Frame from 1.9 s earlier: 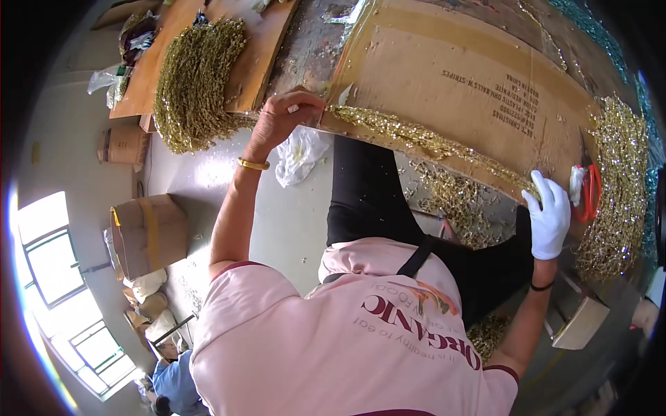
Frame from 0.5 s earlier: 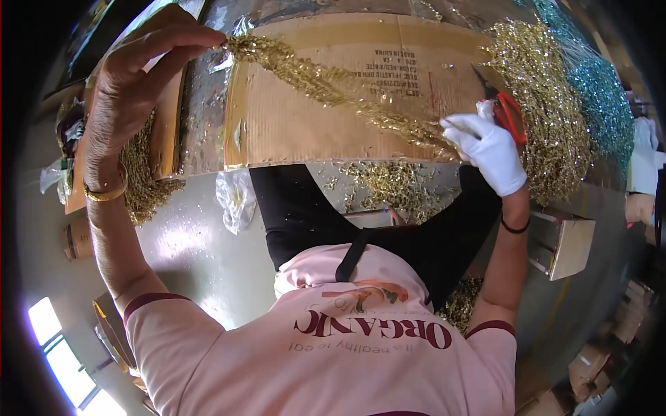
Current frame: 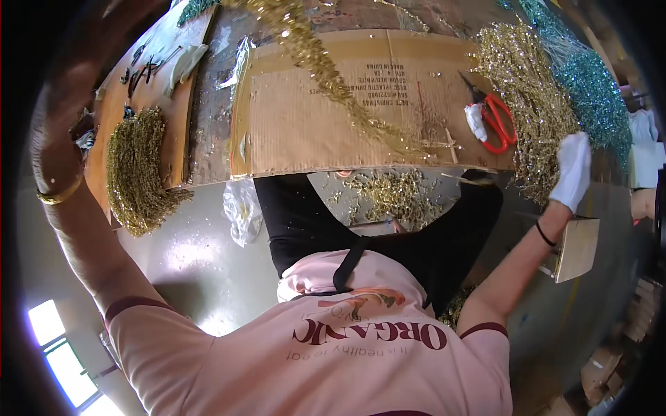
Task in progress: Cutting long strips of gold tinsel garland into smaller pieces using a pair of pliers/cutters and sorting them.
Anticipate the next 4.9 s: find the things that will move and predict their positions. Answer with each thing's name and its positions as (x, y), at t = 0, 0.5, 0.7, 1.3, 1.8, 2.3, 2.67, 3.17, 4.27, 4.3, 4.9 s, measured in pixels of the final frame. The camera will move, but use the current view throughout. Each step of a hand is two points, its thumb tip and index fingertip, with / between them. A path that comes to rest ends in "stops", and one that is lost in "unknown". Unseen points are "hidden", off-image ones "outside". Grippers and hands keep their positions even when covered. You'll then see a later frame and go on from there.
bundle of gold tinsel strands: (312, 80) (297, 46) (327, 112) (323, 141) (319, 148) (344, 146) (340, 147) (343, 146) (348, 149) stops
right hand: (584, 140)/(577, 134) (383, 137)/(376, 117) (439, 168)/(432, 152) (429, 142)/(423, 125) (430, 148)/(425, 130) (423, 152)/(423, 136) (421, 152)/(422, 134) (435, 153)/(436, 142) (459, 142)/(466, 128) (472, 135)/(480, 120) (485, 124)/(495, 114)

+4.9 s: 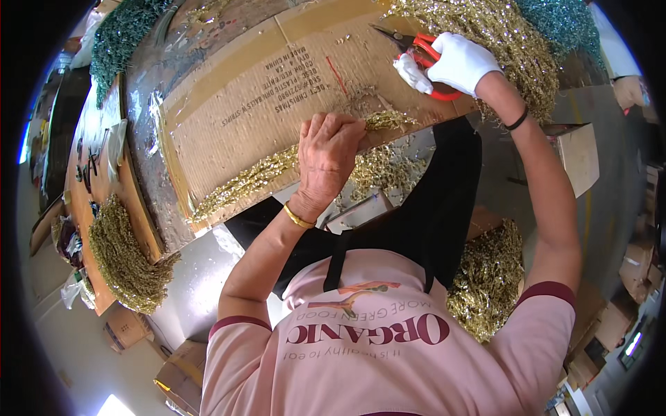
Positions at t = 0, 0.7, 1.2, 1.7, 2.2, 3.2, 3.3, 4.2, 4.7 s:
bundle of gold tinsel strands: (286, 160) (284, 161) (283, 160) (282, 162) (279, 164) (283, 161) (283, 160) (269, 168) (278, 161)
red-handled cutters: (423, 56) (453, 41) (469, 38) (468, 28) (482, 53) (406, 185) (407, 184) (419, 192) (428, 179)
left hand: (360, 136)/(362, 127) (358, 134)/(357, 126) (358, 135)/(357, 130) (358, 137)/(359, 131) (359, 138)/(358, 133) (361, 138)/(361, 130) (362, 136)/(360, 128) (354, 139)/(354, 128) (373, 131)/(369, 124)
right hand: (432, 69)/(440, 54) (457, 28)/(450, 23) (468, 17)/(449, 0) (493, 5)/outside (494, 27)/(457, 3) (396, 181)/(397, 200) (392, 189)/(390, 192) (404, 181)/(390, 190) (421, 162)/(415, 186)

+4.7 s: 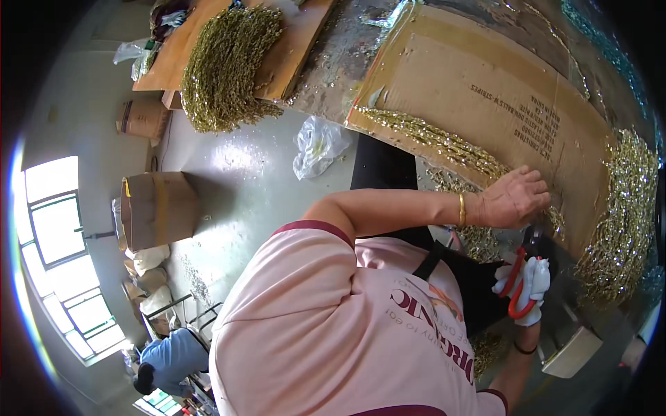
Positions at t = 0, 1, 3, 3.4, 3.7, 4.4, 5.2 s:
bundle of gold tinsel strands: (458, 149) (462, 151) (477, 161) stops
red-handled cutters: (523, 270) (526, 268) (510, 257) (514, 257) (511, 256) (503, 256) (506, 255)
left hand: (533, 210)/(538, 205) (345, 110)/(349, 100) (529, 202)/(541, 193) (523, 199)/(534, 197) (523, 199)/(534, 197) (524, 204)/(532, 197) (523, 205)/(531, 200)
right hand: (530, 256)/(509, 264) (541, 257)/(511, 256) (509, 248)/(492, 251) (506, 250)/(496, 258) (503, 250)/(492, 257) (485, 268)/(492, 241) (497, 256)/(493, 255)

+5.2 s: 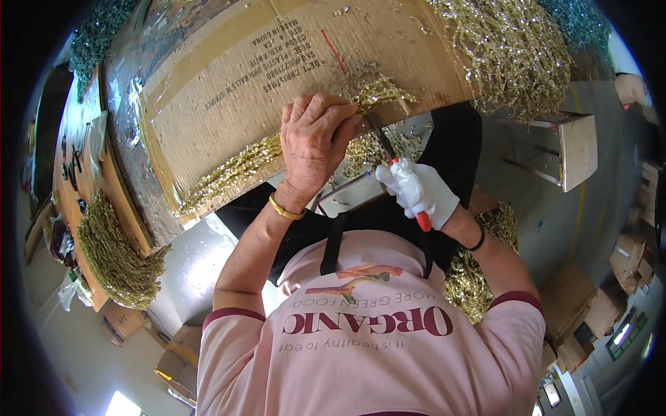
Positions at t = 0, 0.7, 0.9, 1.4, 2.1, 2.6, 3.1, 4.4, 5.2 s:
red-handled cutters: (399, 170) (400, 169) (398, 167) (399, 167) (399, 164) (403, 165) (400, 159) (399, 160) (416, 167)
right hand: (389, 181)/(387, 181) (393, 184)/(384, 180) (399, 184)/(390, 178) (390, 179)/(387, 174) (391, 177)/(389, 174) (388, 168)/(389, 183) (398, 181)/(374, 166) (401, 178)/(392, 168) (404, 163)/(413, 183)

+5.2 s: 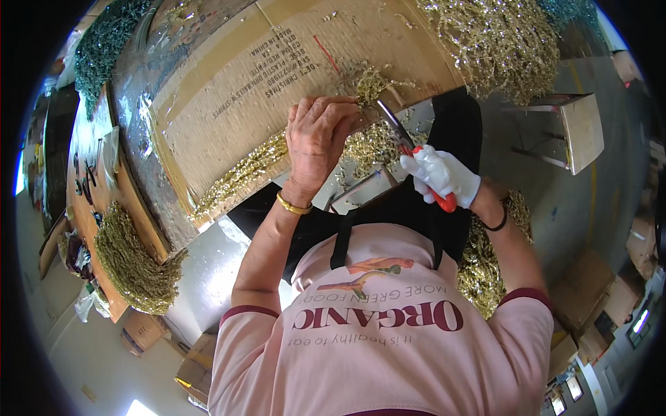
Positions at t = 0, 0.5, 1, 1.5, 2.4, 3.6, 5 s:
bundle of gold tinsel strands: (272, 151) (260, 156) (242, 172) (241, 174) (242, 174) (237, 176) (255, 129)
red-handled cutters: (416, 157) (415, 151) (376, 168) (368, 160) (370, 161) (371, 159) (368, 38)
left hand: (349, 118)/(353, 110) (337, 113)/(336, 98) (327, 113)/(324, 95) (327, 117)/(327, 98) (331, 119)/(333, 105) (321, 118)/(326, 100) (195, 203)/(192, 194)
right hand: (403, 154)/(415, 173) (404, 144)/(398, 173) (377, 176)/(363, 181) (354, 180)/(361, 155) (354, 177)/(361, 162) (371, 154)/(360, 158) (380, 29)/(361, 53)

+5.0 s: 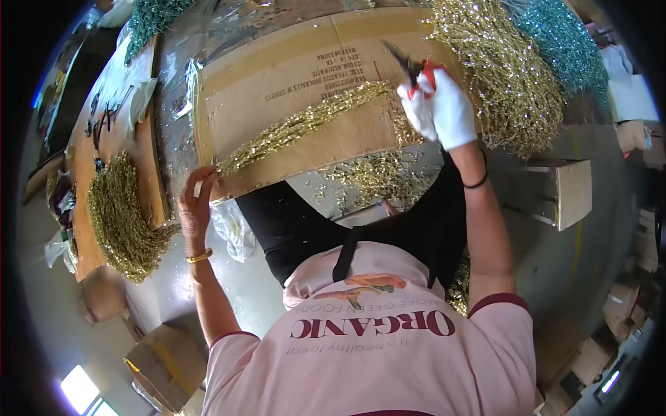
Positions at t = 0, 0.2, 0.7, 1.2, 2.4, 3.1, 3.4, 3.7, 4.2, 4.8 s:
bundle of gold tinsel strands: (300, 124) (295, 128) (291, 132) (307, 144) (312, 139) (301, 145) (302, 144) (303, 143) (303, 143) (280, 155)
red-handled cutters: (419, 76) (429, 161) (385, 96) (438, 100) (460, 114) (445, 113) (440, 115) (449, 114) (467, 155) (460, 160)
left hand: (212, 178)/(211, 169) (205, 182)/(205, 171) (201, 182)/(202, 169) (205, 187)/(205, 177) (205, 189)/(204, 181) (196, 193)/(195, 183) (197, 190)/(197, 181) (188, 192)/(186, 180) (278, 146)/(284, 127) (383, 133)/(385, 117)
right hand: (431, 72)/(410, 87) (436, 143)/(420, 145) (392, 101)/(389, 79) (448, 87)/(429, 94) (462, 97)/(447, 108) (457, 101)/(435, 114) (440, 120)/(439, 111) (449, 113)/(446, 111) (472, 140)/(451, 149) (441, 164)/(448, 155)

